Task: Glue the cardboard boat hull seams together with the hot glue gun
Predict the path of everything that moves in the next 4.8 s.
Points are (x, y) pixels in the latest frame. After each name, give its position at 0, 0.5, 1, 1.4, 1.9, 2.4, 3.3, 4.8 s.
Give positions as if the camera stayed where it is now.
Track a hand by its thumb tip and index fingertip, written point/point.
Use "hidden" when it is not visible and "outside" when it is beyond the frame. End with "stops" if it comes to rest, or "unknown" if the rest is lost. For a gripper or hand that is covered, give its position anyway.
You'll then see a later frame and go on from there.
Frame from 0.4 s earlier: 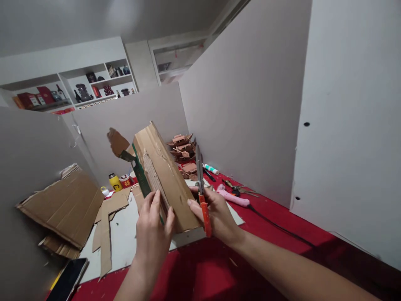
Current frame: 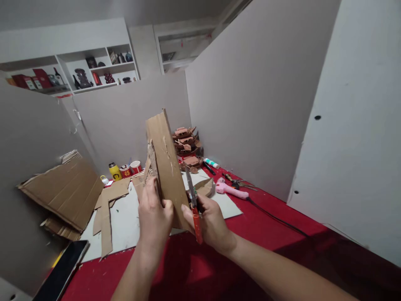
folded cardboard piece with green stripe: (167, 171) (163, 179) (161, 183) (183, 189) (184, 185) (178, 185) (177, 186) (116, 184)
scissors with orange and green handles: (194, 205) (199, 216) (202, 219) (213, 166) (209, 166) (198, 167) (202, 165) hidden
left hand: (162, 202)/(156, 178) (157, 183)/(145, 177) (146, 173)/(142, 165) (175, 185)/(172, 175) (175, 177)/(174, 175) (170, 183)/(166, 185) (161, 194)/(167, 206) (95, 174)/(98, 178)
right hand: (183, 211)/(189, 214) (181, 219)/(190, 225) (181, 223)/(187, 224) (190, 180)/(201, 185) stops

